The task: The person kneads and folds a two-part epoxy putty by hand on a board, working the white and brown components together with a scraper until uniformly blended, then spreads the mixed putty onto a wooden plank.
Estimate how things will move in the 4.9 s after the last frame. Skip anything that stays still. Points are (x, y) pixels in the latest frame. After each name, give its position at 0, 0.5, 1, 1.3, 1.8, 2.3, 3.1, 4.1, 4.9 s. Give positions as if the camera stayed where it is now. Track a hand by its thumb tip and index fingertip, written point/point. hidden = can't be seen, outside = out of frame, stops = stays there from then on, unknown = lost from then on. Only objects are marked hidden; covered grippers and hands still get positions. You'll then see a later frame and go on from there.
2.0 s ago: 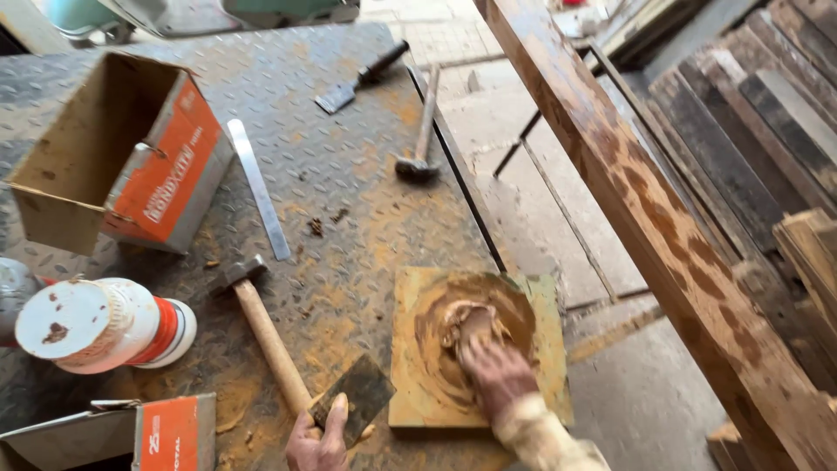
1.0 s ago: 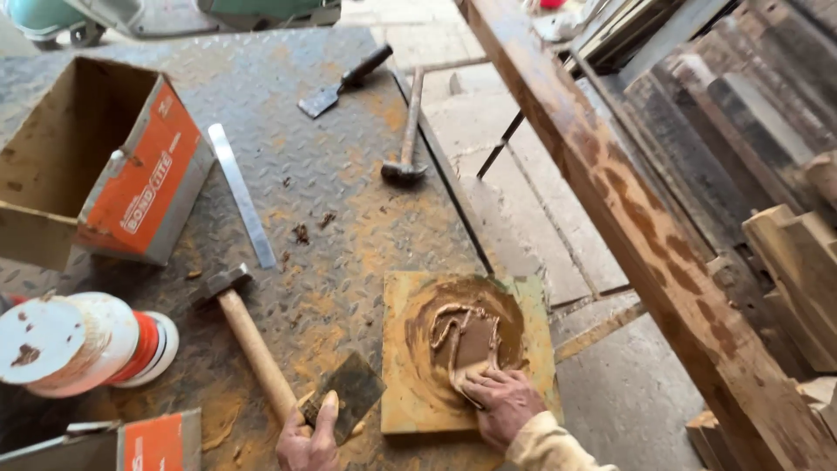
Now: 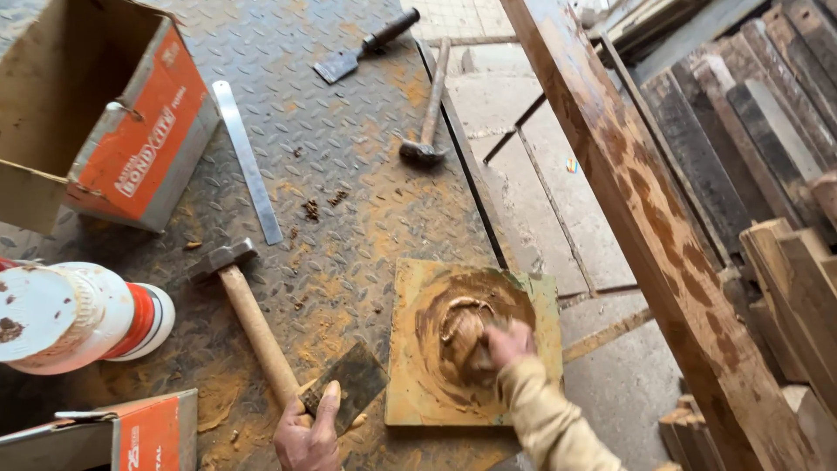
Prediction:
flat metal scraper with yellow-stained grip: (348, 385) (333, 382) (336, 396) (332, 404) (355, 385) (348, 378) (478, 377) (500, 373) (464, 411)
flat metal scraper coated in brown putty: (481, 348) (464, 393) (471, 300) (488, 302) (524, 342) (483, 354) (494, 362) (543, 372) (512, 334)
left hand: (333, 388)/(329, 381) (327, 386)/(323, 378) (323, 404)/(316, 397) (318, 412)/(311, 407) (341, 389)/(329, 386) (334, 382)/(319, 379) (473, 405)/(480, 380) (490, 385)/(499, 371) (455, 434)/(467, 417)
right hand: (489, 332)/(488, 330) (493, 410)/(470, 381) (485, 306)/(458, 289) (502, 305)/(492, 305) (542, 348)/(520, 335) (472, 359)/(471, 366) (497, 355)/(493, 356) (559, 378)/(539, 362) (523, 342)/(508, 330)

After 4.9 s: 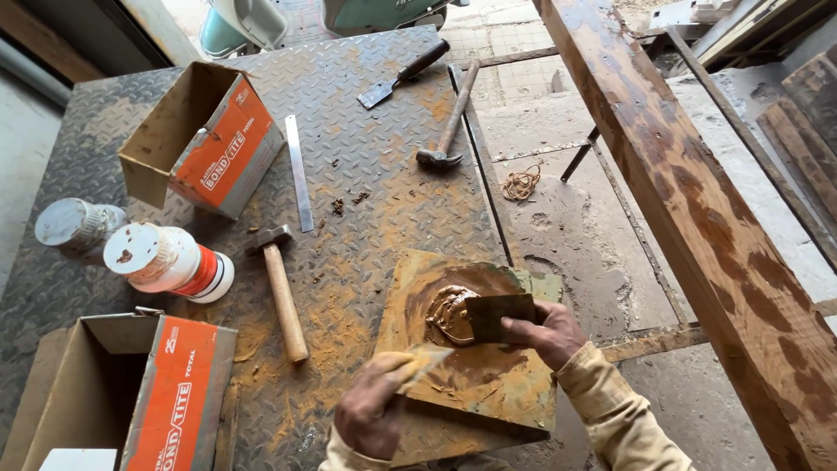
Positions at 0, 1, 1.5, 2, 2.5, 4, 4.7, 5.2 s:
flat metal scraper with yellow-stained grip: (418, 362) (388, 359) (373, 349) (357, 345) (359, 355) (365, 348) (373, 342) (390, 340)
flat metal scraper coated in brown putty: (500, 318) (551, 356) (512, 283) (419, 317) (441, 354) (519, 340) (488, 375) (474, 352)
left hand: (408, 381)/(419, 367) (381, 369)/(378, 356) (367, 363)/(368, 352) (351, 362)/(346, 350) (356, 364)/(355, 355) (360, 359)/(357, 346) (364, 352)/(363, 337) (380, 353)/(379, 338)
right hand: (507, 325)/(499, 315) (554, 347)/(556, 339) (513, 296)/(499, 283) (437, 320)/(426, 316) (459, 351)/(448, 349) (523, 350)/(518, 343) (509, 402)/(488, 372) (483, 373)/(469, 349)

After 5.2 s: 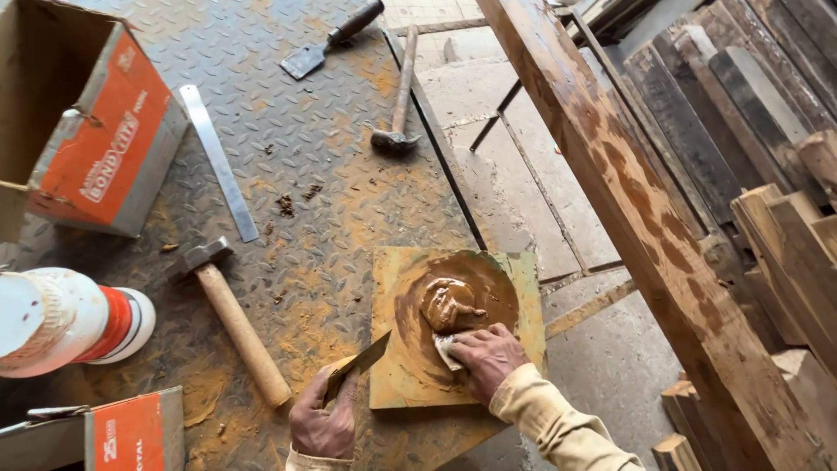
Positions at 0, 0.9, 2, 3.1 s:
flat metal scraper with yellow-stained grip: (362, 361) (429, 378) (634, 337) outside
flat metal scraper coated in brown putty: (451, 349) (591, 385) (754, 365) (732, 328)
left hand: (355, 379)/(347, 361) (480, 380)/(470, 363) (636, 339)/(625, 335) outside
right hand: (465, 369)/(444, 347) (604, 391)/(595, 372) (772, 372)/(746, 351) (767, 326)/(738, 321)

